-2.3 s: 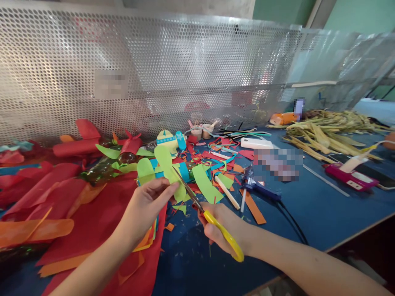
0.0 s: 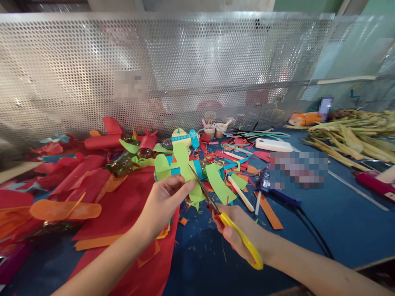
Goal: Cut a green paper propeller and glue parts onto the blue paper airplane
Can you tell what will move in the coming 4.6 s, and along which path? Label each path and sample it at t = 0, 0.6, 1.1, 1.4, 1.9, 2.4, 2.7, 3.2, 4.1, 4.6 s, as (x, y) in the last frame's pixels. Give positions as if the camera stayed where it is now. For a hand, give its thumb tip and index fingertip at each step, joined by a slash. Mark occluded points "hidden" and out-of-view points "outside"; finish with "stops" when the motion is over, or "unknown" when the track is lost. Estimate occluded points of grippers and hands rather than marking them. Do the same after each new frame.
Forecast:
left hand: (197, 184)/(191, 190) (197, 183)/(190, 190) (198, 184)/(192, 190) (198, 183)/(192, 189) (196, 182)/(189, 195) (190, 177)/(187, 193) (193, 181)/(188, 197) (194, 181)/(188, 198) (194, 180)/(189, 191) (196, 181)/(191, 185)
right hand: (223, 232)/(225, 232) (223, 232)/(224, 232) (221, 230)/(225, 229) (222, 231)/(225, 231) (222, 228)/(226, 231) (224, 233)/(224, 232) (226, 238)/(219, 234) (225, 233)/(224, 230) (221, 235)/(227, 228) (216, 237)/(223, 226)

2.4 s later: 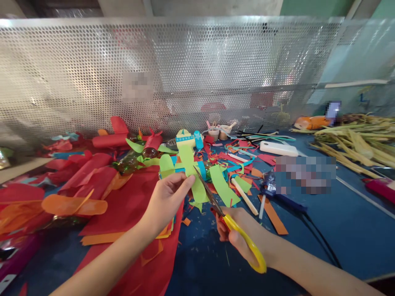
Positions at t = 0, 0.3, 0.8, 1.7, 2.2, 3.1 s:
left hand: (195, 178)/(192, 193) (198, 181)/(192, 197) (199, 181)/(192, 198) (199, 181)/(194, 191) (201, 181)/(196, 186) (201, 184)/(197, 197)
right hand: (228, 234)/(227, 234) (230, 239)/(223, 236) (230, 234)/(228, 232) (225, 236)/(231, 230) (220, 238)/(226, 228) (238, 240)/(222, 235)

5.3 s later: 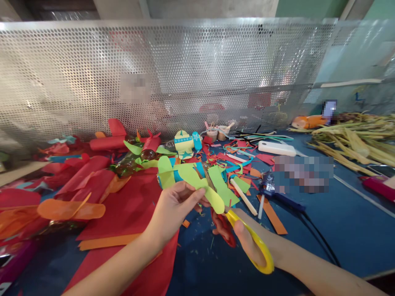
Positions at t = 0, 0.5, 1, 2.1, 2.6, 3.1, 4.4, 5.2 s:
yellow and red scissors: hidden hidden (234, 219) (233, 203) (228, 186) (231, 186) (232, 175) (232, 175)
green paper propeller: (202, 185) (202, 185) (201, 185) (198, 181) (200, 188) (208, 199) (209, 193) (235, 170)
blue paper and bottle airplane: (178, 173) (178, 173) (178, 173) (178, 173) (178, 173) (178, 173) (178, 173) (181, 165)
left hand: (207, 191)/(201, 198) (207, 192)/(201, 199) (207, 189)/(199, 195) (200, 184)/(196, 188) (206, 191)/(202, 188) (209, 194)/(207, 198) (200, 186)/(203, 186) (200, 179)/(208, 166)

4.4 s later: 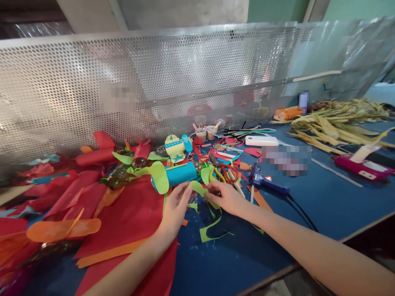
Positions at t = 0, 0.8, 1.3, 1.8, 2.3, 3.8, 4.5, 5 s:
green paper propeller: (202, 191) (223, 167) (206, 193) (227, 226) (249, 218) (231, 225) (233, 223) (237, 221)
blue paper and bottle airplane: (179, 174) (172, 169) (187, 171) (187, 177) stops
blue hot glue gun: (265, 181) (265, 181) (265, 181) (265, 181) (265, 181) (265, 181) (280, 203) (274, 235)
left hand: (192, 185)/(196, 185) (193, 180)/(200, 166) (188, 201)/(204, 191) (199, 216)/(208, 207) (216, 218)/(226, 221) (213, 239)/(221, 236) (221, 257)/(225, 239) (226, 265)/(234, 238)
right hand: (206, 195)/(207, 196) (225, 165)/(226, 171) (211, 191)/(208, 193) (240, 224)/(231, 225) (259, 219)/(252, 217) (264, 196)/(259, 184) (276, 206)/(268, 208) (269, 251)/(259, 231)

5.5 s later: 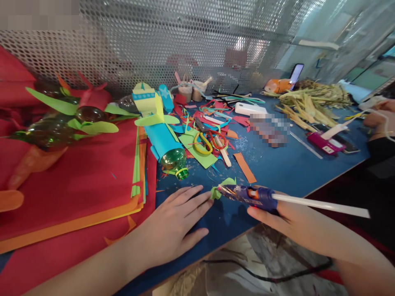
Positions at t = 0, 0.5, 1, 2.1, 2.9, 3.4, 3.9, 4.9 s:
green paper propeller: (219, 189) (219, 190) (220, 188) (214, 195) (203, 208) stops
blue hot glue gun: (252, 196) (257, 199) (249, 195) (261, 160) (253, 157) (255, 209) (234, 233) (230, 234)
left hand: (206, 229)/(215, 204) (206, 229)/(217, 204) (205, 228)/(215, 205) (203, 221)/(211, 206) (185, 198)/(192, 190) (175, 173)/(188, 164) (180, 181)/(192, 168) (179, 181)/(192, 168)
right hand: (251, 213)/(239, 194) (258, 217)/(244, 201) (250, 212)/(242, 202) (261, 166)/(262, 159) (260, 165)/(255, 153) (236, 214)/(238, 203) (225, 230)/(224, 229) (225, 227)/(224, 228)

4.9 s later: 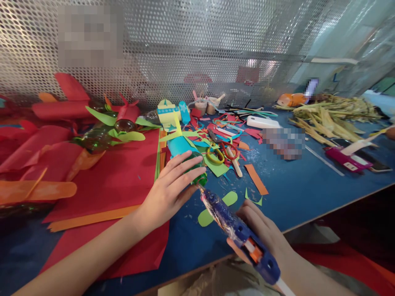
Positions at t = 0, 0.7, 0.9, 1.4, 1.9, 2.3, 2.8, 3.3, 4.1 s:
blue hot glue gun: (241, 235) (247, 233) (248, 233) (252, 233) (246, 234) (240, 237) (241, 237) (258, 231) (261, 166)
left hand: (196, 184)/(208, 173) (196, 183)/(207, 173) (196, 184)/(207, 172) (194, 183)/(207, 172) (194, 183)/(206, 172) (194, 183)/(206, 173) (194, 183)/(207, 172) (194, 183)/(207, 174) (197, 188)/(211, 180)
right hand: (236, 231)/(235, 231) (240, 227)/(239, 230) (240, 228)/(240, 231) (244, 230)/(245, 233) (241, 232)/(240, 235) (235, 234)/(235, 239) (235, 234)/(235, 239) (248, 226)/(251, 231) (247, 200)/(241, 194)

